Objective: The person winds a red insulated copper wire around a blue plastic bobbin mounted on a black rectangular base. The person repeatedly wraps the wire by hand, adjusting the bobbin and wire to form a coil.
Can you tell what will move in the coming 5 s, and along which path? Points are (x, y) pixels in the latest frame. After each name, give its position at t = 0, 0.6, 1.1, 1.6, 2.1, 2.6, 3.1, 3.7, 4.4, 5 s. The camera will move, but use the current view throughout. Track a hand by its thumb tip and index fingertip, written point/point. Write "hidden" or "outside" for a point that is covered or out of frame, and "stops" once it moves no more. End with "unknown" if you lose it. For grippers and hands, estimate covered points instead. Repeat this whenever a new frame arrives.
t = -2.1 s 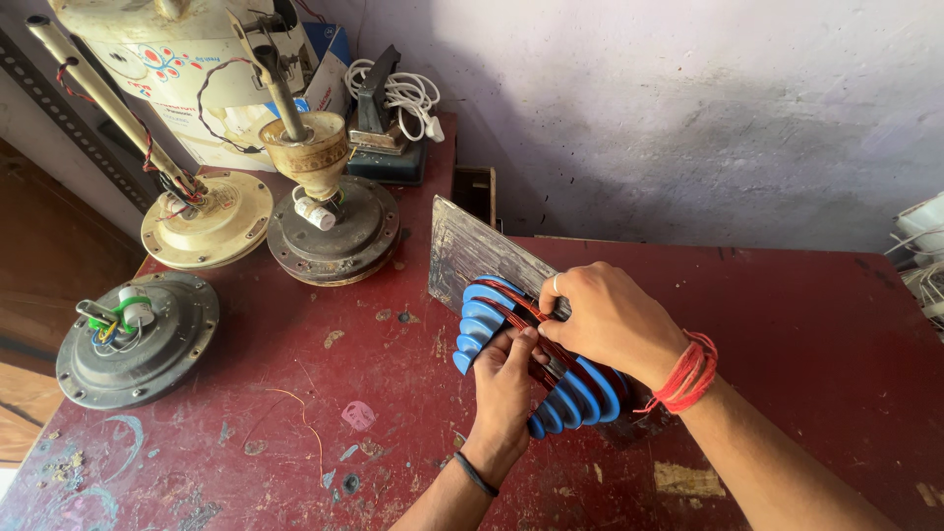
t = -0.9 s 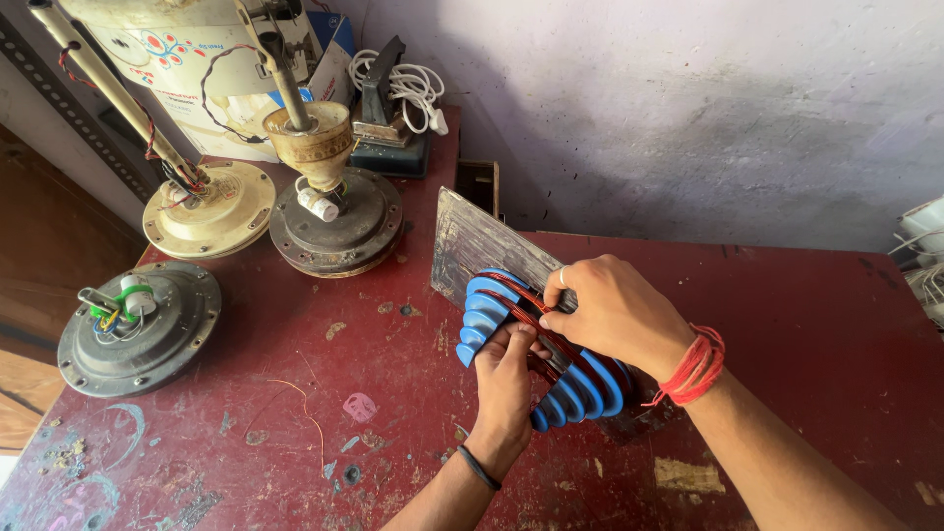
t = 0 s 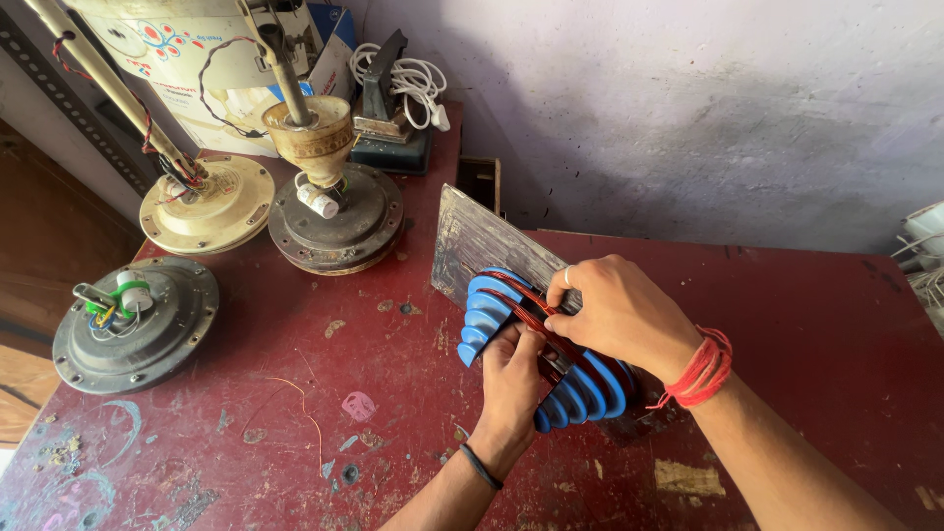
blue stepped bobbin on black base: (509, 308) (507, 310) (510, 309) (523, 314) (539, 329) (551, 327) (556, 329) (536, 381) (510, 373) (516, 369)
red insulated copper wire: (533, 317) (532, 317) (538, 318) (549, 309) (542, 310) (549, 308) (548, 308) (547, 346) (530, 341) (531, 332)
left hand: (536, 327)/(551, 335) (542, 328)/(541, 335) (533, 329)/(543, 333) (484, 364)/(455, 335) (508, 386)/(512, 315) (535, 345)/(545, 321) (512, 349)/(548, 323) (508, 355)/(530, 319) (578, 403)/(579, 324) (578, 391)/(571, 334)
right hand: (552, 323)/(555, 300) (553, 320)/(558, 302) (555, 314)/(562, 303) (562, 301)/(576, 293) (556, 312)/(575, 291) (568, 298)/(570, 289) (568, 304)/(573, 299) (571, 311)/(579, 300) (604, 356)/(599, 367) (649, 405)/(649, 424)

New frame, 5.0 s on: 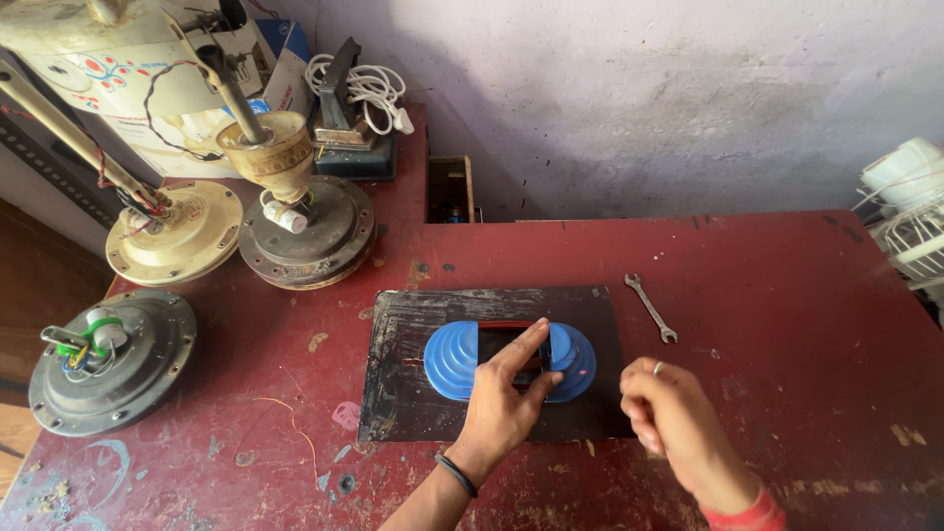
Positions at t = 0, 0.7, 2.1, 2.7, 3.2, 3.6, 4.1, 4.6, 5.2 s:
left hand: (560, 376)/(547, 321) (516, 356)/(479, 269) (490, 398)/(487, 306) (490, 392)/(486, 307) (490, 383)/(486, 309) (490, 382)/(486, 312) (488, 383)/(484, 316) (491, 380)/(484, 314) (495, 390)/(485, 322)
right hand: (630, 381)/(632, 398) (587, 357)/(590, 374) (594, 309)/(586, 320) (562, 319)/(552, 331) (648, 383)/(643, 381) (607, 362)/(605, 328) (587, 341)/(585, 330) (614, 348)/(619, 346) (535, 411)/(544, 425)

